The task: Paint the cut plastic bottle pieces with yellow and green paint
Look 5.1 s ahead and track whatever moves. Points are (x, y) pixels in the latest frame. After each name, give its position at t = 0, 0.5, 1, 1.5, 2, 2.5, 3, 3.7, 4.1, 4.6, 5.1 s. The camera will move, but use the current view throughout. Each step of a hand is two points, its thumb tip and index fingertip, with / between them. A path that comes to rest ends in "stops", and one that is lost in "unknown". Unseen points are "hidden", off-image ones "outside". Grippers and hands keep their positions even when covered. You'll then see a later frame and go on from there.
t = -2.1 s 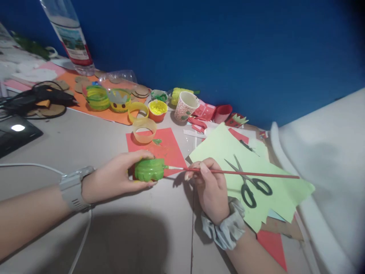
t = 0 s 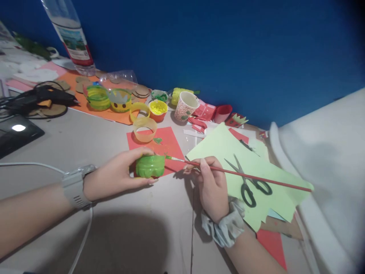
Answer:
green-painted plastic bottle bottom: (150, 166) (148, 169) (144, 169) (145, 170) (146, 172) (144, 168) (145, 166) (146, 165) (145, 162) (143, 157) (146, 160)
long red paintbrush: (237, 174) (242, 195) (240, 175) (246, 208) (239, 180) (223, 172) (208, 174) (207, 170) (212, 170) (219, 167) (211, 166)
left hand: (157, 178)/(156, 159) (154, 197)/(155, 159) (156, 181)/(151, 159) (155, 180)/(153, 162) (155, 184)/(153, 161) (154, 182)/(150, 158) (155, 180)/(150, 154) (156, 180)/(150, 153) (156, 174)/(149, 150) (155, 170)/(146, 146) (157, 173)/(149, 148)
right hand: (201, 160)/(196, 167) (194, 175)/(186, 180) (198, 163)/(193, 173) (188, 179)/(181, 179) (202, 165)/(195, 171) (195, 163)/(189, 171) (192, 166)/(184, 167) (192, 164)/(184, 164) (192, 162)/(182, 163) (193, 158)/(185, 160) (197, 157)/(186, 159)

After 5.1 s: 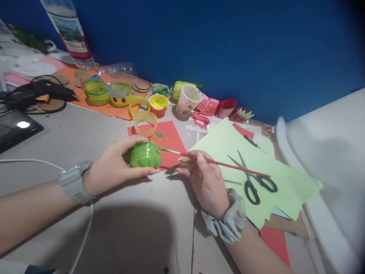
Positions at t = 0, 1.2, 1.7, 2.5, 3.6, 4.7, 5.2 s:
long red paintbrush: (213, 162) (226, 166) (234, 162) (210, 124) (212, 133) (245, 162) (253, 170)
left hand: (157, 169)/(149, 144) (158, 172)/(151, 147) (158, 170)/(151, 147) (157, 163)/(151, 142) (154, 166)/(152, 146) (155, 165)/(153, 148) (147, 160)/(150, 146)
right hand: (199, 152)/(187, 155) (189, 157)/(180, 160) (204, 147)/(196, 149) (185, 119)/(178, 131) (207, 125)/(198, 132) (195, 149)/(182, 157) (188, 156)/(176, 161)

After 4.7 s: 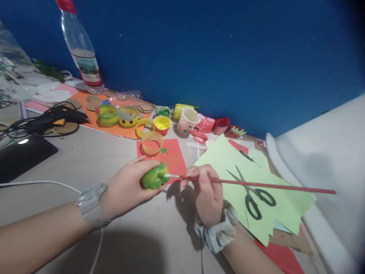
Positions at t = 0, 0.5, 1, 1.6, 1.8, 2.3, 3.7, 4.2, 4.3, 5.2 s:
green-painted plastic bottle bottom: (155, 177) (151, 175) (152, 175) (152, 174) (151, 175) (151, 173) (149, 167) stops
long red paintbrush: (244, 183) (251, 191) (239, 222) (248, 200) (247, 199) (245, 210) (220, 160) (218, 157) (223, 156) (235, 163)
left hand: (163, 184)/(161, 167) (156, 179)/(158, 166) (154, 179)/(157, 166) (153, 178)/(158, 164) (155, 178)/(158, 164) (154, 177)/(155, 161) (159, 175)/(153, 155) stops
right hand: (201, 170)/(189, 178) (194, 177)/(184, 181) (188, 191)/(177, 189) (194, 177)/(183, 179) (197, 174)/(185, 176) (195, 185)/(184, 184) (187, 150)/(186, 155) (182, 149)/(182, 156) (183, 149)/(183, 157) (201, 149)/(197, 157)

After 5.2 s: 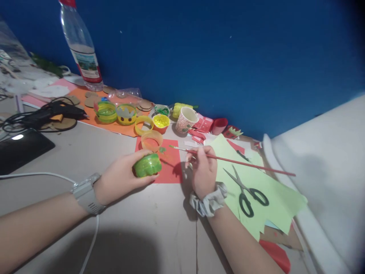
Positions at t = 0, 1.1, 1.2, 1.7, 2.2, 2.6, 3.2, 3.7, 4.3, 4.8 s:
long red paintbrush: (231, 161) (236, 156) (239, 152) (231, 164) (225, 186) (220, 203) (221, 194) (210, 210) (218, 188) (243, 144)
left hand: (158, 174)/(153, 155) (158, 175)/(156, 156) (158, 176)/(156, 158) (157, 175)/(156, 160) (155, 177)/(157, 162) (155, 176)/(158, 161) (156, 177)/(156, 161) (155, 177)/(155, 161) (157, 179)/(155, 160) (157, 178)/(150, 159)
right hand: (198, 147)/(194, 155) (182, 152)/(180, 160) (179, 154)/(179, 163) (176, 159)/(172, 168) (168, 170)/(169, 180) (163, 177)/(162, 184) (170, 174)/(169, 180) (159, 182)/(154, 186) (171, 174)/(166, 180) (179, 152)/(178, 161)

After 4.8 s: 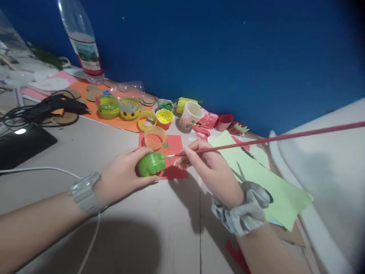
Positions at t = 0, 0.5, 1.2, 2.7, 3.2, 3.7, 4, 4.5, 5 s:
long red paintbrush: (257, 142) (217, 145) (228, 148) (253, 155) (255, 150) (218, 143) (227, 147) (231, 151) (257, 146)
right hand: (185, 148)/(184, 159) (191, 145)/(191, 154) (189, 147)/(187, 155) (183, 154)/(182, 166) (183, 152)/(182, 163) (190, 145)/(192, 153) (201, 138)/(190, 144) (190, 141)/(180, 147) (200, 138)/(190, 145)

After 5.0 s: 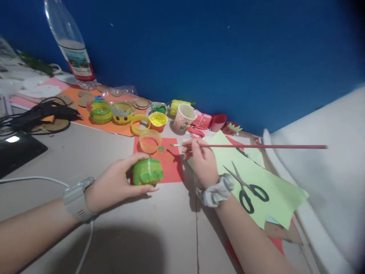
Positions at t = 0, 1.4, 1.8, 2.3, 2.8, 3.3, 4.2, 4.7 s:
long red paintbrush: (246, 146) (253, 147) (241, 143) (250, 149) (240, 164) (238, 157) (234, 191) (237, 172)
left hand: (156, 186)/(150, 159) (148, 190)/(141, 162) (152, 180)/(144, 157) (158, 185)/(148, 159) (155, 178)/(147, 164) stops
right hand: (192, 140)/(183, 147) (192, 151)/(180, 161) (194, 145)/(185, 156) (180, 155)/(171, 162) (171, 164)/(163, 172) (174, 160)/(167, 169) (168, 172)/(162, 181) (174, 165)/(166, 173)

